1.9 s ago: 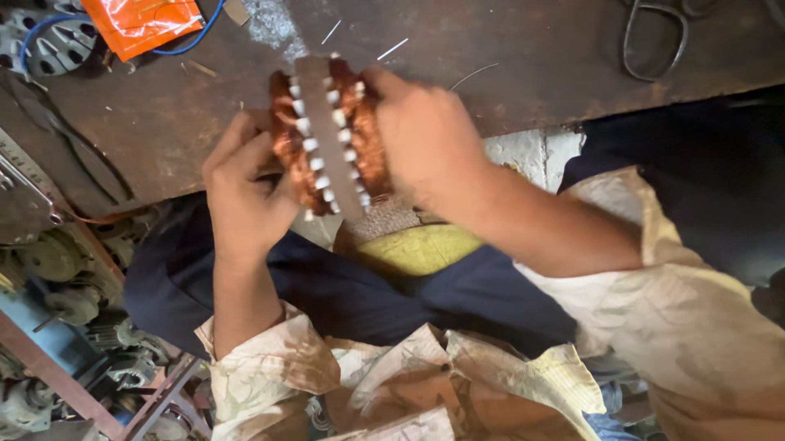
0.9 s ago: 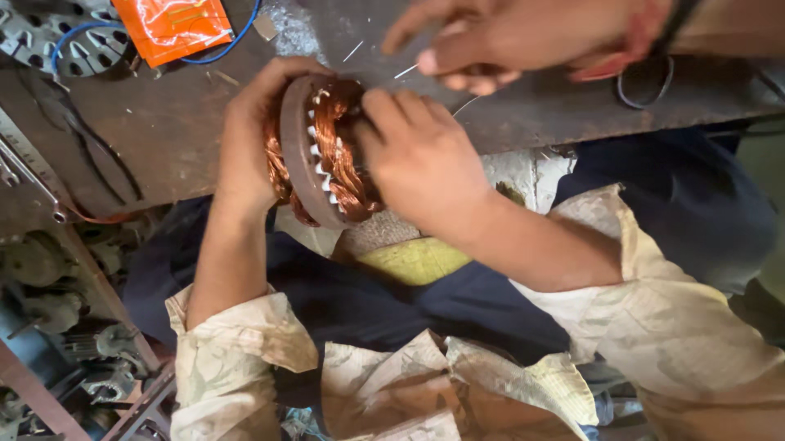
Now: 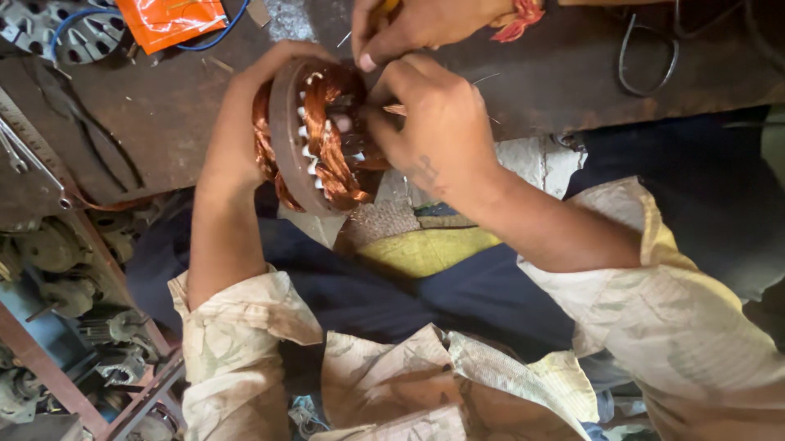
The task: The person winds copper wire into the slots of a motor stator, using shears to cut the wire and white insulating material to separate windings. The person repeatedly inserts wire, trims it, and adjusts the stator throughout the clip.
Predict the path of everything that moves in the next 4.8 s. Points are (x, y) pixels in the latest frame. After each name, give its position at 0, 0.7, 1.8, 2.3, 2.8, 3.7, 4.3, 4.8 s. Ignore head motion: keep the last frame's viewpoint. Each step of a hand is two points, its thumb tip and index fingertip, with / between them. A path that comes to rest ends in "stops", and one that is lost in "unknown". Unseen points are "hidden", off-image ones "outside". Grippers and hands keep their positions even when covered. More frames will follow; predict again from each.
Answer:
motor stator with copper windings: (313, 135) (318, 137) (309, 132) (348, 133) (355, 148) stops
large iron shears: (660, 37) (660, 37) (660, 37) (660, 37) (660, 37) (650, 14) (616, 133) (492, 122)
small brown insulating paper piece: hidden hidden hidden hidden hidden hidden outside (328, 32)
left hand: (339, 128)/(328, 69) (334, 143)/(328, 72) (320, 123)/(309, 44) (303, 113)/(275, 28) (276, 3)/outside (197, 57)/(183, 68) outside (326, 72)/(299, 2)
right hand: (371, 113)/(382, 99) (499, 59)/(517, 56) (496, 46)/(485, 33) outside outside (656, 74)/outside (603, 277)/(567, 130) (455, 272)/(458, 168)

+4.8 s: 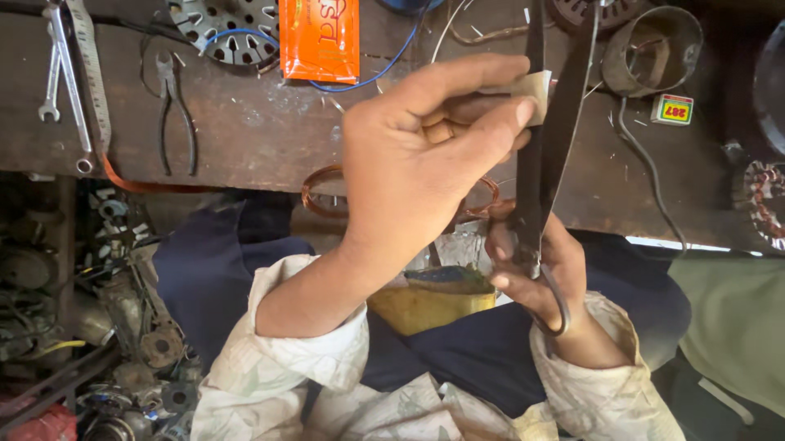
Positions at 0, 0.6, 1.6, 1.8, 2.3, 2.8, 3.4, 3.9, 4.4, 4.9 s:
motor stator with copper windings: (459, 174) (459, 174) (459, 174) (459, 174) (459, 174) (459, 174) (459, 174) (442, 150) (434, 151) (440, 152)
large iron shears: (540, 184) (546, 183) (600, 148) (581, 141) (594, 148) stops
small brown insulating paper piece: (527, 98) (521, 98) (485, 85) (478, 82) (564, 194) (544, 230) (507, 155) hidden hidden hidden
left hand: (517, 118)/(511, 78) (510, 104)/(521, 76) (470, 89)/(472, 67) (461, 84)/(460, 71) (561, 197)/(562, 179) (539, 239)/(547, 210) (401, 132)/(400, 62) (419, 145)/(431, 104) (419, 150)/(427, 109) (419, 146)/(429, 112)
right hand: (498, 286)/(504, 211) (509, 279)/(506, 214) (584, 179)/(626, 139) (572, 175)/(597, 133) (532, 218)/(572, 174) (537, 232)/(551, 217) (513, 161)/(524, 151) (467, 159)/(467, 144) (464, 168)/(463, 155) (459, 165)/(465, 152)

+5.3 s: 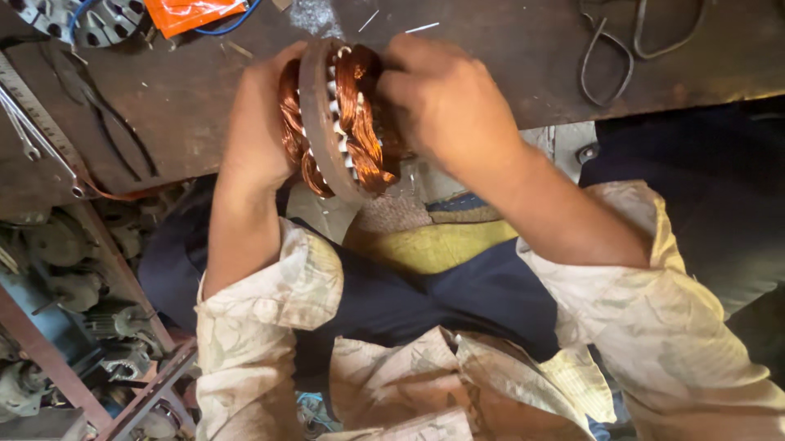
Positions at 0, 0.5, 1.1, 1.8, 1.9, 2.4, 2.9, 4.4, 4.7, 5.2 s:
motor stator with copper windings: (334, 119) (332, 127) (339, 129) (347, 124) (345, 125) (361, 121) (369, 132) (362, 127) (362, 126) (361, 136)
left hand: (346, 108)/(339, 63) (343, 112)/(341, 73) (344, 121)/(344, 81) (338, 97)/(338, 35) (337, 97)/(337, 40) (319, 177)/(323, 138) (355, 159)/(356, 136) (355, 148)/(341, 111) (351, 140)/(339, 114) (353, 140)/(338, 114)
right hand: (402, 107)/(387, 92) (390, 100)/(391, 87) (390, 106)/(399, 88) (424, 91)/(428, 60) (449, 120)/(452, 102) (427, 172)/(401, 128) (425, 184)/(415, 151) (413, 146)/(420, 125) (404, 145)/(414, 118) (413, 156)/(409, 121)

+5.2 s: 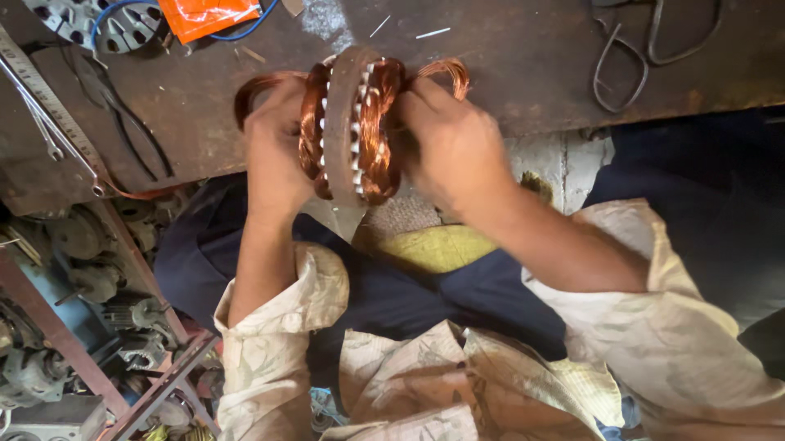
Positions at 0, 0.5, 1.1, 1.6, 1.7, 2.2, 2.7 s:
motor stator with copper windings: (350, 127) (355, 125) (351, 123) (371, 114) (375, 112) (368, 104) (382, 105)
left hand: (347, 130)/(331, 103) (354, 133)/(342, 98) (338, 132)/(332, 115) (349, 146)/(342, 127) (348, 150)/(341, 128) (335, 141)/(339, 120) (333, 149)/(342, 138)
right hand: (407, 146)/(403, 110) (407, 130)/(401, 102) (426, 148)/(396, 124) (441, 152)/(423, 132) (441, 150)/(419, 130) (447, 130)/(417, 114) (456, 130)/(429, 115)

